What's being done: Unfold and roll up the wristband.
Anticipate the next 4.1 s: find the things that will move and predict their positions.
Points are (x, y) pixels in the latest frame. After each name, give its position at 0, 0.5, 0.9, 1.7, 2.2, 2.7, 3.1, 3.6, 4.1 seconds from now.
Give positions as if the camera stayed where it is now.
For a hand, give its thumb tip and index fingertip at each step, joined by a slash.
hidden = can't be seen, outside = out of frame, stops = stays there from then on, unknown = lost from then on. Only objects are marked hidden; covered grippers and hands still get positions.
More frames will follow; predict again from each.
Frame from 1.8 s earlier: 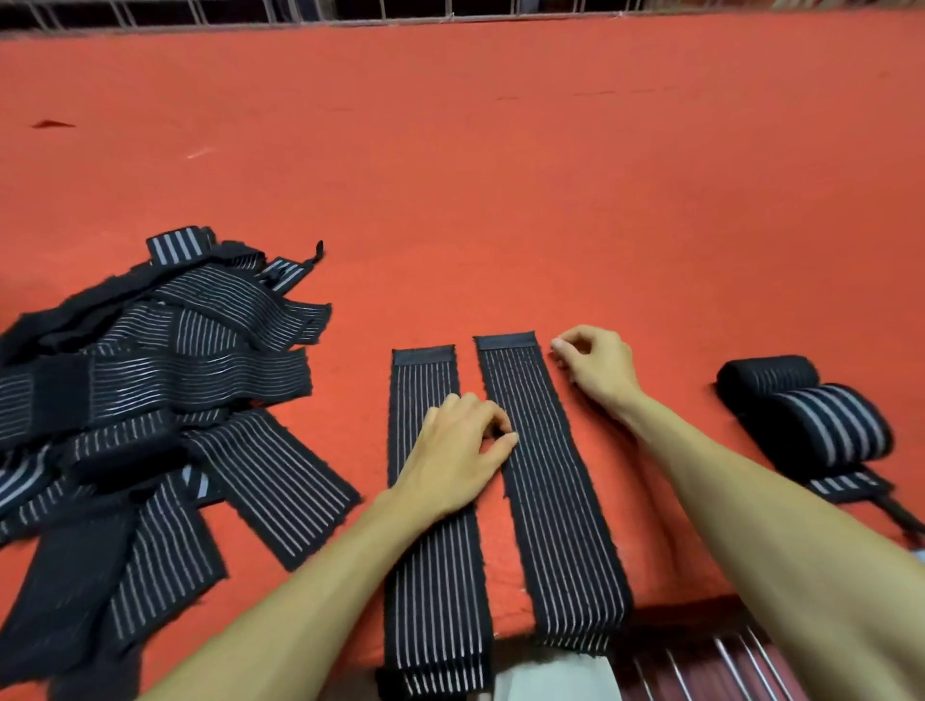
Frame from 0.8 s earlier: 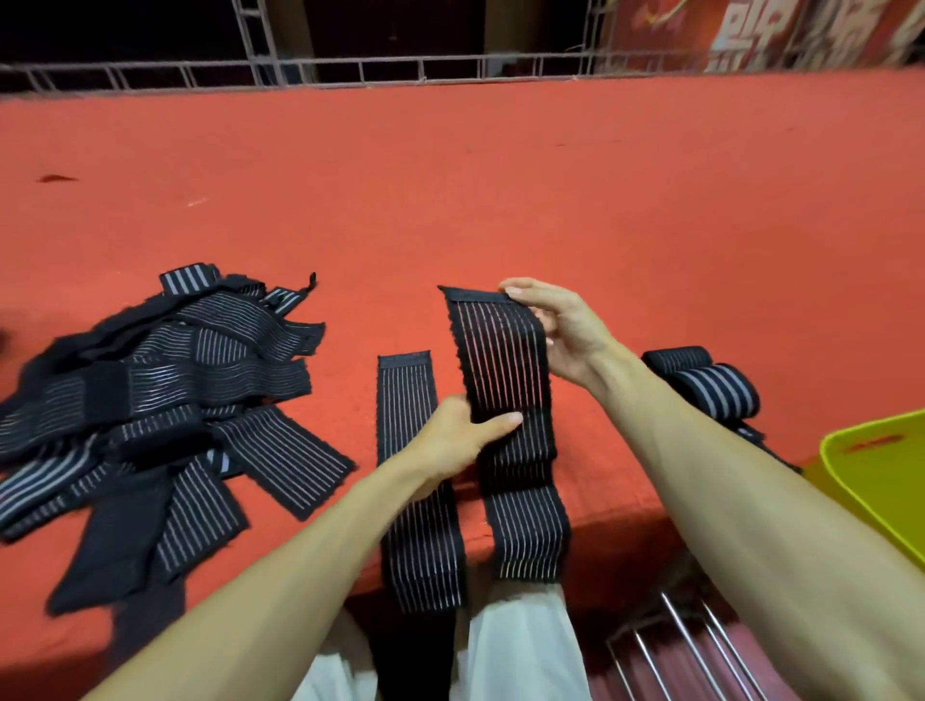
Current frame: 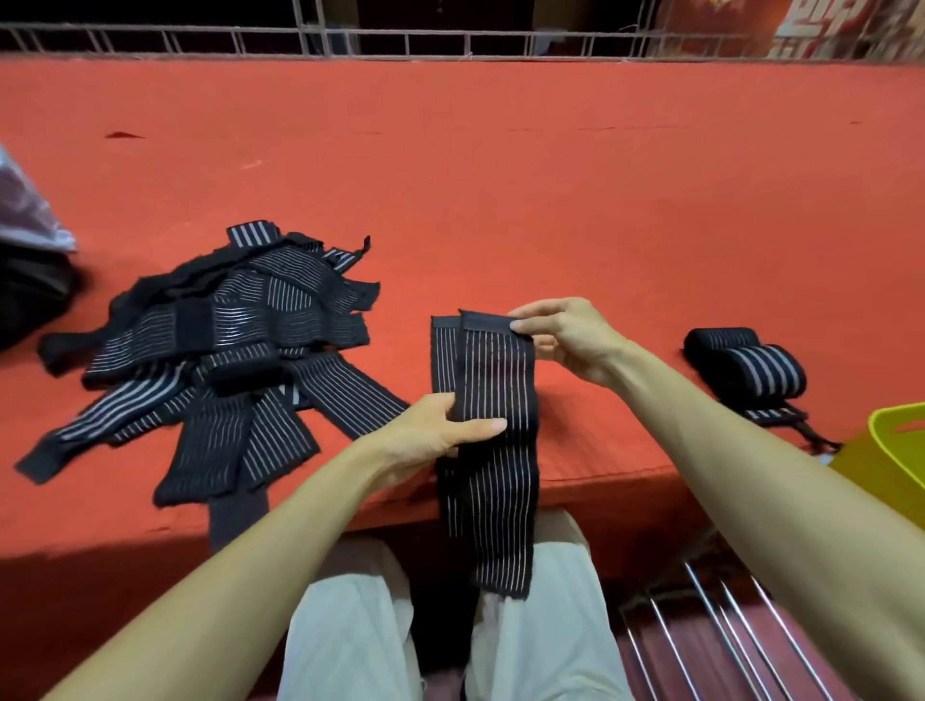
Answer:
black pinstriped wristband: (500, 441) (475, 420) (478, 415) (476, 410) (492, 411) (463, 411) (453, 409) (452, 402) (447, 390)
black pinstriped wristband: (447, 376) (447, 376) (439, 437) (438, 420) (441, 457) (450, 418) (447, 396) (446, 387) (440, 376)
left hand: (506, 424)/(504, 415) (440, 330)/(436, 329) (437, 316)/(435, 318) (451, 317)/(448, 308) (491, 322)/(498, 331) (459, 320)/(460, 316) (435, 319)/(445, 306) (429, 310)/(436, 305) (430, 311)/(434, 302)
right hand: (513, 332)/(508, 323) (476, 337)/(479, 329) (468, 320)/(473, 317) (478, 315)/(483, 305) (510, 316)/(520, 308) (476, 296)/(488, 314) (446, 299)/(454, 319) (443, 313)/(449, 310) (444, 309)/(450, 305)

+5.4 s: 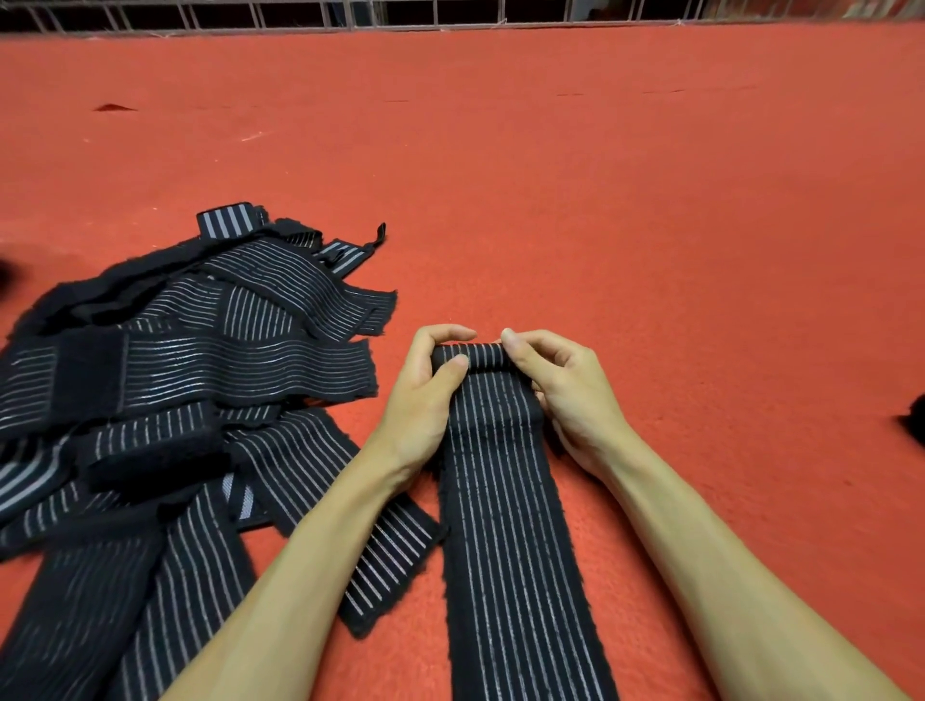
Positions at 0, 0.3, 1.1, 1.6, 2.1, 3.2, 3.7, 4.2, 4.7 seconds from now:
black pinstriped wristband: (512, 520) (512, 517) (510, 505) (521, 504) (520, 490) (508, 439) (505, 422) (494, 411) (501, 405)
black pinstriped wristband: (503, 520) (503, 517) (499, 505) (510, 504) (508, 490) (498, 432) (496, 414) (485, 400) (498, 390)
left hand: (466, 356)/(477, 335) (471, 366)/(478, 325) (469, 364)/(476, 323) (471, 335)/(475, 326) (478, 356)/(478, 335) (489, 365)/(484, 334) (499, 354)/(488, 330) (482, 370)/(472, 309) (495, 359)/(483, 318)
right hand: (501, 335)/(489, 351) (496, 368)/(502, 348) (505, 328)/(485, 356) (496, 364)/(497, 345) (505, 335)/(494, 336) (504, 324)/(497, 343) (494, 352)/(498, 337) (507, 325)/(490, 341) (506, 366)/(514, 342)

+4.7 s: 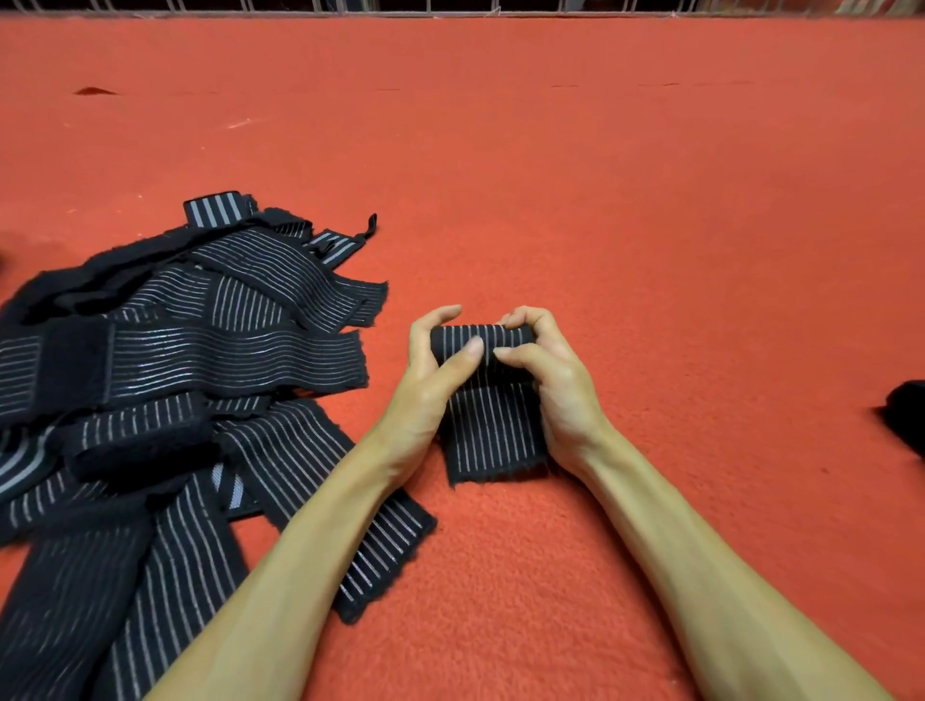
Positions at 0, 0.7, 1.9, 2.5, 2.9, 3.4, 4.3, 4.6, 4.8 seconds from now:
black pinstriped wristband: (488, 393) (484, 364) (792, 335) outside (906, 362) stops
black pinstriped wristband: (486, 379) (481, 353) (792, 335) outside (906, 362) stops
black pinstriped wristband: (147, 361) (147, 361) (147, 361) (147, 361) (147, 361) (147, 361) (161, 358) (299, 390) (344, 400)
left hand: (484, 348)/(472, 308) (480, 368)/(468, 320) (730, 356)/(712, 327) (880, 373)/(857, 351) (669, 366)/(677, 351) (250, 403)/(269, 371) (289, 327)/(294, 264) (407, 370)/(380, 376) (478, 367)/(455, 364)
right hand: (495, 355)/(503, 332) (494, 312)/(491, 321) (828, 262)/(823, 271) outside/(920, 310) (859, 266)/(842, 284) (422, 343)/(428, 349) (396, 332)/(364, 320) (550, 337)/(532, 339) (603, 355)/(578, 341)

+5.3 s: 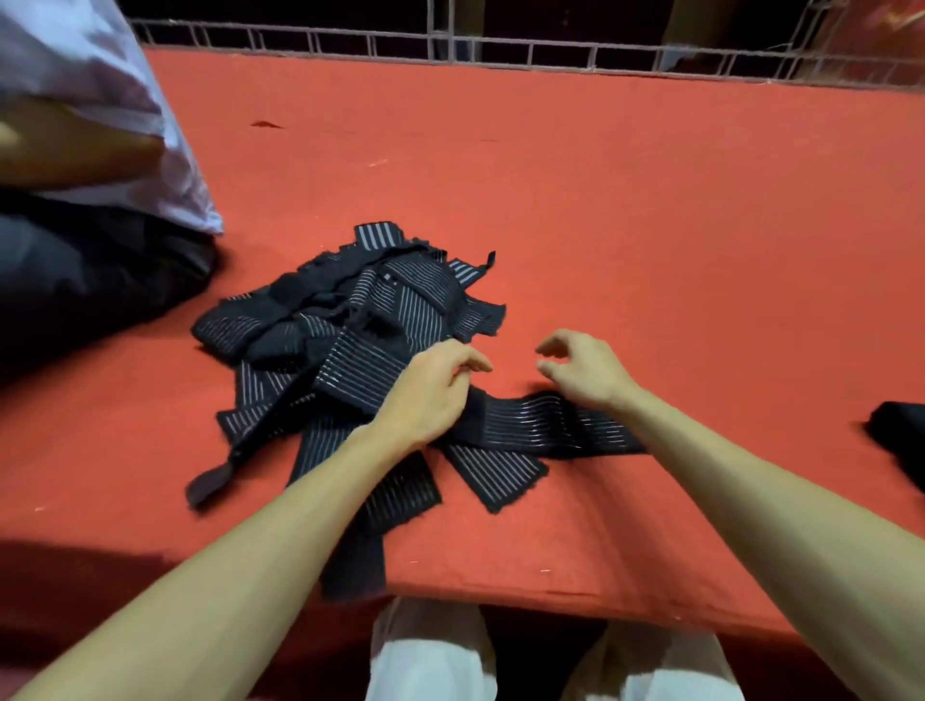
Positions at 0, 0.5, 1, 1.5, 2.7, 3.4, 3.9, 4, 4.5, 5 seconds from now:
black pinstriped wristband: (477, 416) (477, 416) (524, 434) (559, 408) outside (727, 487) (725, 496) (646, 417) stops
left hand: (459, 369)/(489, 366) (347, 359)/(335, 326) (367, 393)/(365, 358) (506, 380)/(505, 369) (848, 348)/(847, 325) (665, 420)/(646, 428) (594, 419)/(612, 402) (554, 410)/(577, 398) (366, 376)/(360, 339) (362, 375)/(365, 360)
right hand: (542, 362)/(538, 350) (362, 361)/(377, 358) (470, 399)/(475, 404) (528, 345)/(550, 347) (920, 116)/(897, 167) (670, 351)/(666, 349) (632, 354)/(633, 341) (598, 357)/(598, 349) (439, 377)/(442, 373) (389, 399)/(394, 392)

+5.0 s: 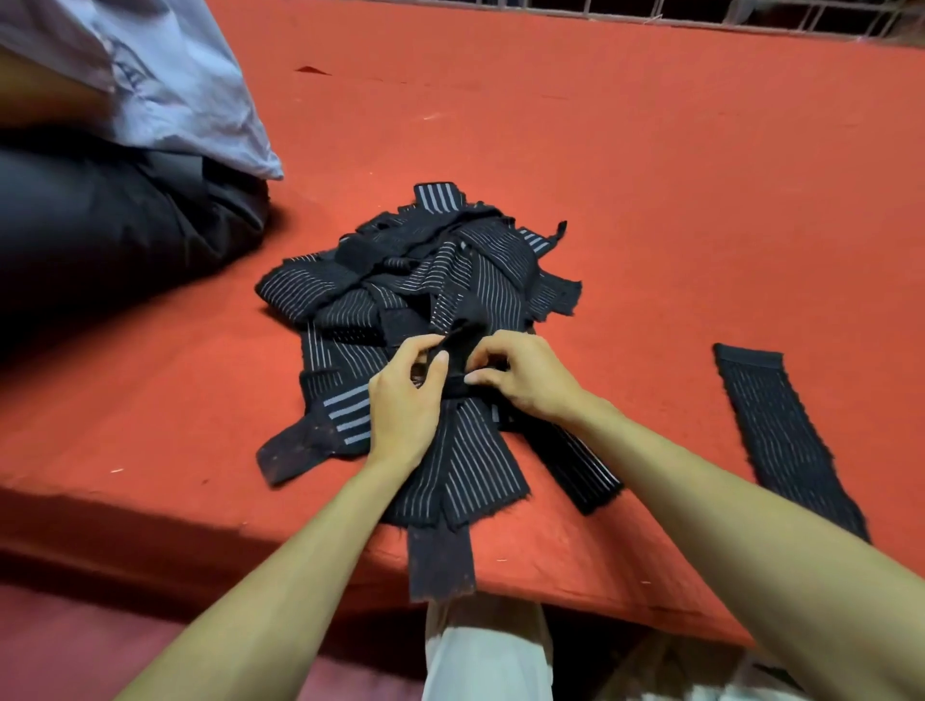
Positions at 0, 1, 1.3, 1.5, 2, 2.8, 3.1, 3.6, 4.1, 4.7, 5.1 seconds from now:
black pinstriped wristband: (452, 373) (496, 359) (522, 368) (512, 356) (534, 375) (717, 417) (772, 466) (724, 437) (591, 475) (516, 499) (510, 513)
left hand: (442, 353)/(444, 337) (463, 341)/(456, 329) (484, 342)/(484, 298) (478, 330)/(488, 284) (476, 328)/(483, 309) unknown
right hand: (465, 379)/(470, 372) (505, 325)/(506, 322) (530, 337)/(528, 337) (517, 338)/(515, 306) (551, 335)/(560, 333) (864, 213)/(883, 223) outside (885, 339)/outside (635, 377)/(649, 402) (543, 450)/(541, 455) (509, 506)/(518, 505)

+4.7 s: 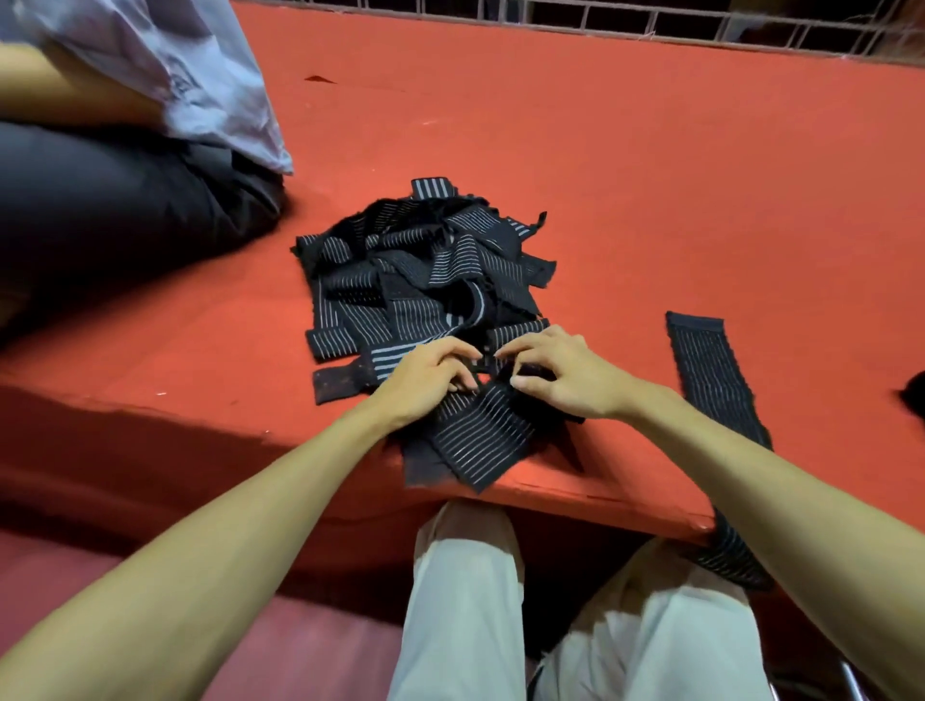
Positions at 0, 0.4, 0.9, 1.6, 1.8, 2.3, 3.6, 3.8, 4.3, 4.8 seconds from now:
black pinstriped wristband: (715, 390) (715, 390) (715, 390) (715, 390) (715, 390) (715, 390) (767, 427) (792, 418) outside (854, 512)
black pinstriped wristband: (491, 426) (488, 441) (584, 452) (739, 464) (678, 495) (621, 443) (606, 462) stops
left hand: (453, 366)/(479, 361) (440, 399)/(472, 380) (464, 407)/(504, 398) (810, 374)/(765, 402) (742, 395)/(717, 422) (645, 368)/(636, 375) (714, 372)/(697, 367) (717, 378)/(697, 349) (814, 420)/(807, 422) (748, 450)/(735, 448)
right hand: (510, 378)/(510, 385) (483, 424)/(492, 426) (566, 423)/(585, 436) (770, 225)/(773, 236) (712, 277)/(719, 298) (655, 316)/(671, 308) (713, 320)/(715, 320) (738, 320)/(747, 321) (854, 253)/(839, 260) (749, 306)/(750, 302)

